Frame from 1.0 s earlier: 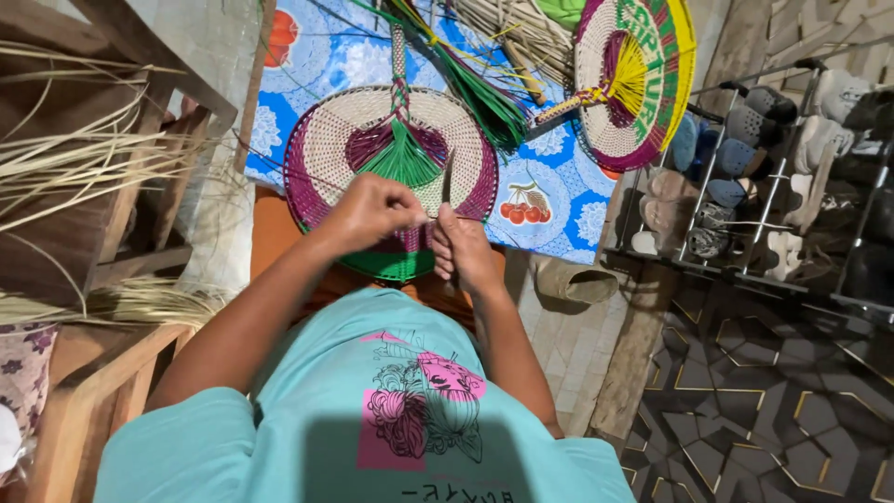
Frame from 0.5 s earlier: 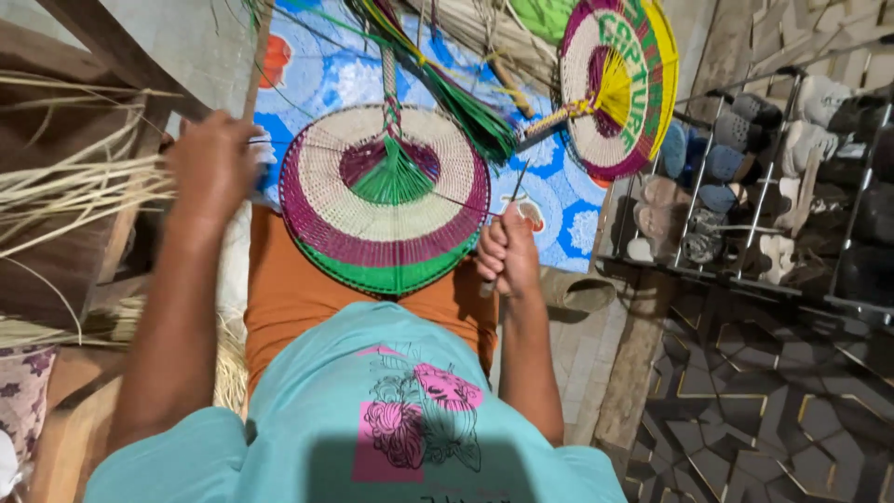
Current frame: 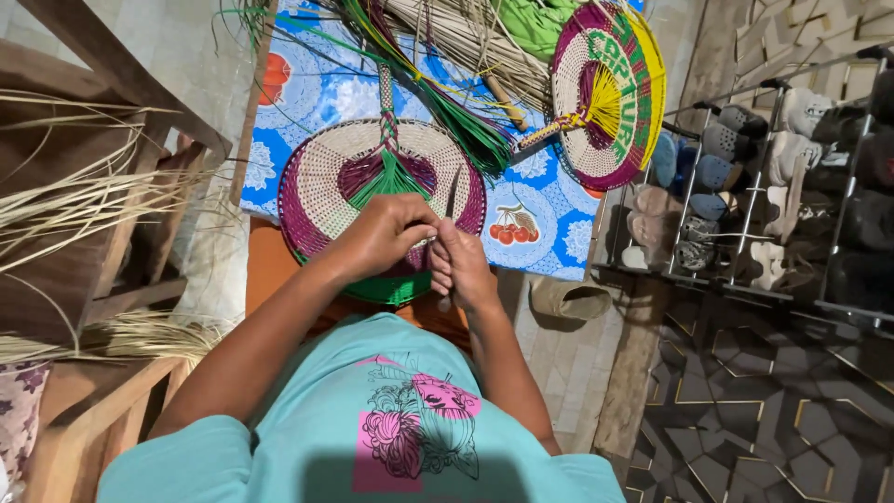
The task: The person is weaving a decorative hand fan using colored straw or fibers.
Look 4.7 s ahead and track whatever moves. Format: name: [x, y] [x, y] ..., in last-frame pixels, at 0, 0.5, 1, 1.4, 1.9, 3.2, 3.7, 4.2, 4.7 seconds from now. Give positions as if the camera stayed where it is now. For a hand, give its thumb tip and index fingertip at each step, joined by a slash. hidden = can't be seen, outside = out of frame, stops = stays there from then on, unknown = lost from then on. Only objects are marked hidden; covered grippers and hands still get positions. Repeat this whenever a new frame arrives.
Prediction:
small knife: [450, 212] [504, 229] [453, 223] [469, 223] [460, 227] [465, 237] stops
thin purple straw strand: [319, 200] [328, 204] [320, 180] [318, 193] [320, 173] [320, 194] stops
left hand: [434, 232]/[437, 233] [423, 226]/[420, 226] [417, 233]/[416, 231] [385, 219]/[390, 220] [427, 239]/[425, 234] [430, 251]/[427, 249] stops
right hand: [450, 215]/[453, 259] [513, 223]/[502, 266] [421, 234]/[426, 227] [443, 228]/[450, 236] [437, 237]/[437, 242] [440, 252]/[438, 251] stops

